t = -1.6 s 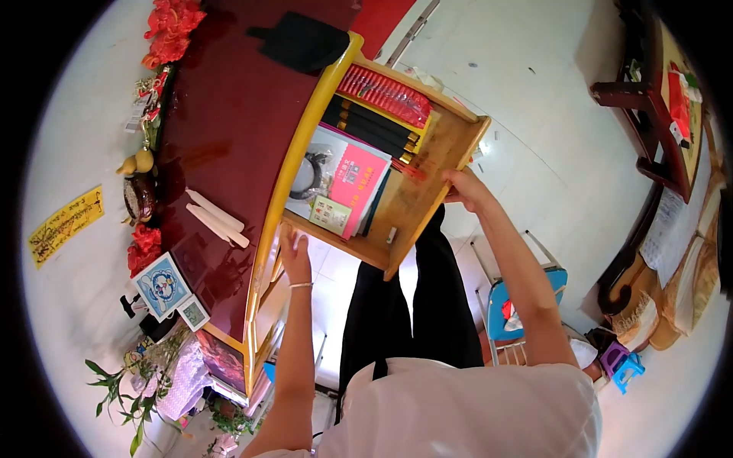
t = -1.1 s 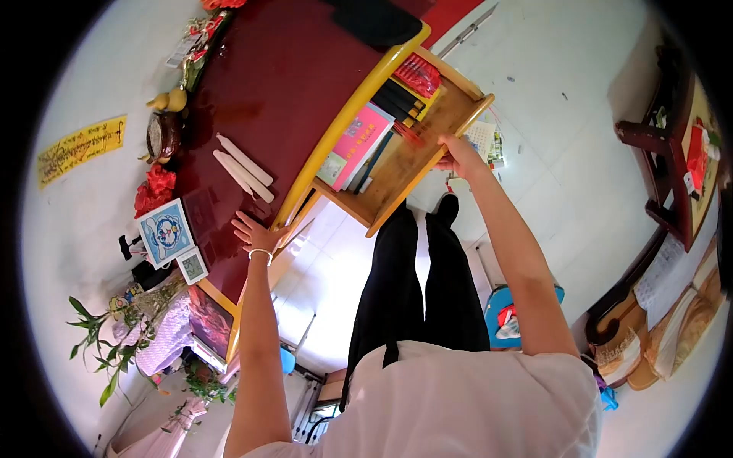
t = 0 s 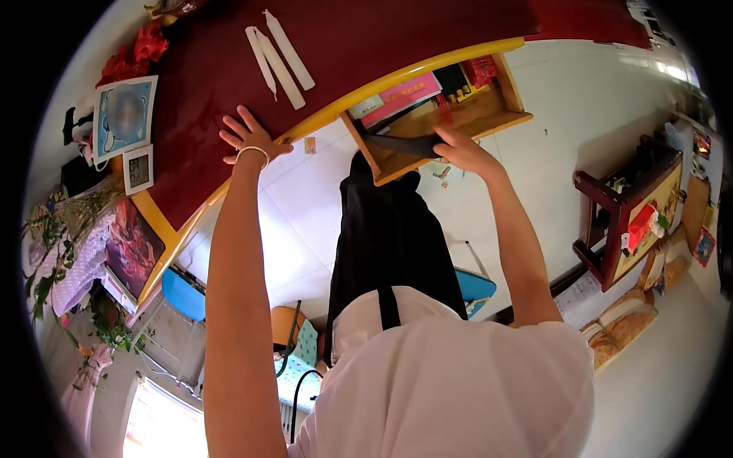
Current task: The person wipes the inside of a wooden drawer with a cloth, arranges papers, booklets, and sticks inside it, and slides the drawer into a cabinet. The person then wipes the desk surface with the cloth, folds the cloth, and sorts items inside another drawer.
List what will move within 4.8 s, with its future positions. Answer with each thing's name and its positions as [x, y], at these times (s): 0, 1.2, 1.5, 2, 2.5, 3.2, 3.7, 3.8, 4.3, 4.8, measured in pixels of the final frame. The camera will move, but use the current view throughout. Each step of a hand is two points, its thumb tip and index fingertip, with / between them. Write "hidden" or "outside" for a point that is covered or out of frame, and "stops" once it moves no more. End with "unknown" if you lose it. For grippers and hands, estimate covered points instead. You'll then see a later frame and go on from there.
flat black pouch: [407, 144] [394, 131] stops
bunch of white candles: [279, 61] [274, 54] [288, 76] [405, 134] stops
small yellow card: [310, 145] [310, 145] [310, 145] [310, 145] [310, 145] [310, 145] [307, 143] [309, 146] [386, 225] hidden
left hand: [289, 147]/[240, 107] [289, 149]/[239, 109] [289, 148]/[240, 108] [289, 148]/[240, 110] [288, 148]/[238, 109] [254, 170]/[250, 130] [240, 175]/[240, 138] [236, 175]/[236, 138] [251, 171]/[241, 124] [351, 116]/[302, 63]
right hand: [436, 148]/[433, 139] [268, 74]/[267, 33] [317, 92]/[302, 66] [408, 133]/[395, 126] [397, 148]/[399, 145] [318, 186]/[318, 182] [309, 144]/[311, 138] [311, 146]/[313, 141] [386, 223]/[385, 224] [493, 131]/[495, 138]

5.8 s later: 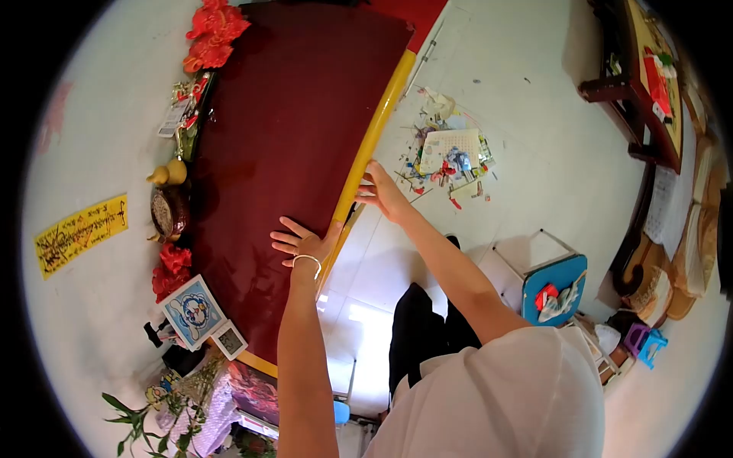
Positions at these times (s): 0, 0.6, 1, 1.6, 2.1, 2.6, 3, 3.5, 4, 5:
wooden drawer with pink booklet and incense: [364, 177] [352, 134] [352, 134] hidden hidden hidden hidden hidden hidden hidden
blue and white striped cloth: [561, 301] [561, 301] [561, 301] [559, 258] [267, 191] [449, 80] [237, 244] [319, 30] [216, 210] [347, 286]
left hand: [341, 222]/[281, 221] [311, 213]/[270, 220] [324, 214]/[276, 217] [334, 224]/[277, 219] [338, 226]/[282, 219] [336, 235]/[281, 223] [332, 231]/[299, 223] [337, 232]/[282, 223] [336, 234]/[284, 219] [343, 290]/[307, 260]
right hand: [374, 161]/[362, 162] [514, 265]/[515, 263] [557, 304]/[557, 303] [573, 250]/[565, 246] [287, 230]/[274, 217] [432, 74]/[431, 56] [251, 259]/[240, 262] [315, 40]/[308, 25] [243, 241]/[225, 231] [326, 282]/[324, 252]

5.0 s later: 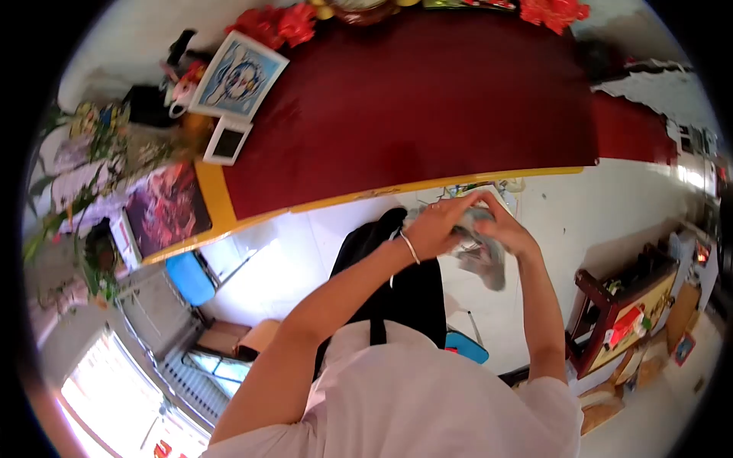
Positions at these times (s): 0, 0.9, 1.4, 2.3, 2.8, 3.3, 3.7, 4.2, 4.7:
blue and white striped cloth: [472, 238] [294, 125] [422, 117] [257, 143] [416, 199] [562, 308] [576, 332] [596, 336] [590, 340]
left hand: [459, 235]/[476, 195] [301, 171]/[291, 145] [403, 148]/[414, 129] [254, 183]/[254, 158] [389, 239]/[400, 224] [536, 285]/[525, 279] [575, 295]/[569, 289] [642, 321]/[640, 315] [611, 304]/[603, 308]
right hand: [475, 223]/[473, 199] [297, 122]/[282, 117] [448, 109]/[439, 94] [277, 123]/[262, 118] [429, 195]/[419, 186] [582, 334]/[580, 324] [603, 359]/[601, 347] [594, 351]/[594, 339] [604, 365]/[613, 349]

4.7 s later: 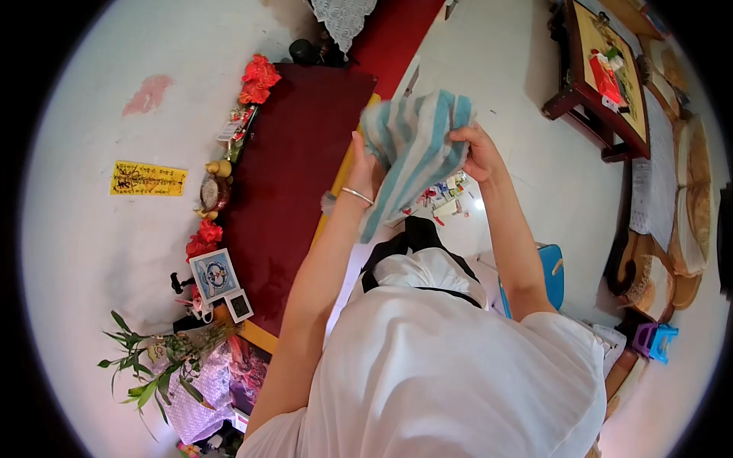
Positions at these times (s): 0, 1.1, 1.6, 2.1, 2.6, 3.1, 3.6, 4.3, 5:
blue and white striped cloth: [412, 149] [359, 117] [323, 159] [330, 153] [299, 131] [404, 100] [297, 201] [323, 198] [392, 104]
left hand: [366, 130]/[396, 129] [274, 106]/[274, 99] [273, 197]/[274, 192] [309, 166]/[298, 155] [326, 177]/[305, 170] [336, 169]/[325, 155] [363, 190]/[351, 178] [337, 218]/[311, 214] [335, 207]/[315, 201]
right hand: [453, 132]/[441, 118] [394, 78]/[393, 71] [353, 170]/[345, 172] [310, 143]/[295, 139] [269, 130]/[262, 127] [359, 68]/[365, 71] [283, 197]/[281, 195] [299, 192]/[296, 193] [357, 93]/[353, 91]

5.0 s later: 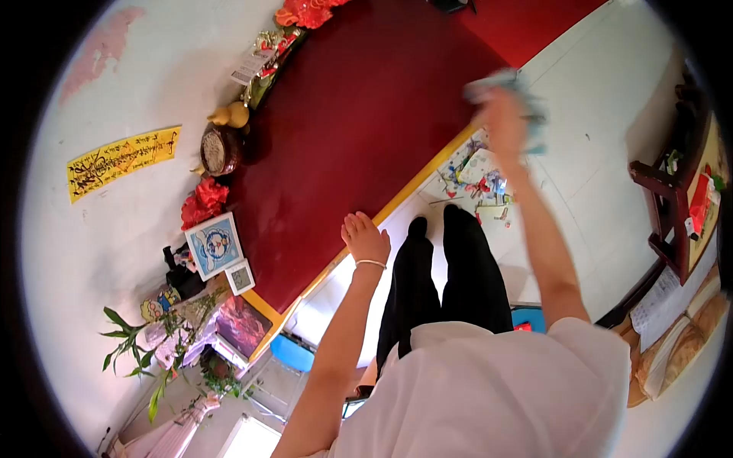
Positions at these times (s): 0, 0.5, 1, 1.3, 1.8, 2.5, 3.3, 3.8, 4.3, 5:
blue and white striped cloth: [507, 105] [550, 127] [519, 33] [516, 24] [516, 24] [516, 24] [516, 24] [516, 24] [516, 24] hidden
red fabric pouch: [523, 327] [523, 327] [523, 327] [523, 327] [523, 327] [516, 328] [394, 257] [369, 252] [385, 261] [370, 317]
white pen-like tool: [519, 337] [519, 337] [519, 337] [519, 337] [519, 337] [519, 333] [391, 241] [373, 234] [375, 243] [374, 306]
wooden drawer with boxes and assorted items: hidden hidden hidden hidden [343, 252] [343, 252] [343, 252] [348, 258] [349, 257] [364, 270]
left hand: [383, 231]/[358, 213] [383, 235]/[359, 212] [389, 235]/[358, 213] [387, 231]/[354, 215] [390, 303]/[388, 298] [416, 338]/[413, 338] [323, 284]/[311, 278] [321, 282]/[311, 278] [326, 283]/[315, 280] [359, 312]/[351, 312]
right hand: [487, 107]/[482, 97] [553, 119]/[554, 117] [569, 92]/[587, 88] [510, 281]/[507, 274] [491, 359]/[494, 359] [517, 327]/[531, 327] [397, 250]/[394, 230] [369, 242]/[370, 217] [384, 252]/[378, 231] [378, 309]/[372, 300]

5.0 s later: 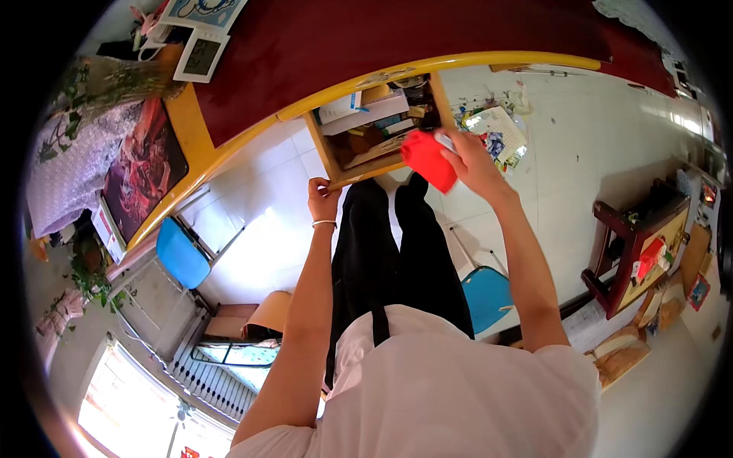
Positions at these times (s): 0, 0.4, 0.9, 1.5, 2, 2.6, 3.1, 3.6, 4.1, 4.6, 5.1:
red fabric pouch: [428, 159] [363, 156] [339, 124] [368, 110] [365, 108] [361, 100] stops
white pen-like tool: [446, 142] [339, 141] [319, 126] [396, 93] [359, 113] [394, 103] [426, 96] [411, 127] [498, 225] [568, 239] [600, 203]
wooden drawer with boxes and assorted items: [378, 128] [385, 131] [383, 130] [382, 129] [383, 130] [385, 128] [377, 127] [387, 127] [380, 130] [419, 231] [419, 231]
black zippered pencil case: hidden hidden hidden hidden hidden hidden hidden [409, 88] [461, 163] [465, 226] [505, 289]
left hand: [339, 187]/[326, 183] [343, 184]/[327, 183] [343, 183]/[327, 180] [346, 186]/[328, 176] [349, 187]/[330, 175] [348, 185]/[331, 178] [369, 171]/[375, 165] [371, 166]/[377, 162] [365, 156]/[389, 156] [439, 211]/[483, 192] [500, 290]/[502, 221]
right hand: [445, 151]/[442, 134] [357, 137]/[336, 138] [332, 123]/[316, 118] [383, 91]/[389, 77] [363, 117]/[356, 98] [361, 115]/[362, 92] [419, 97]/[429, 89] [418, 93]/[421, 99] [491, 206]/[497, 203] [542, 245]/[536, 234] [586, 222]/[561, 200]

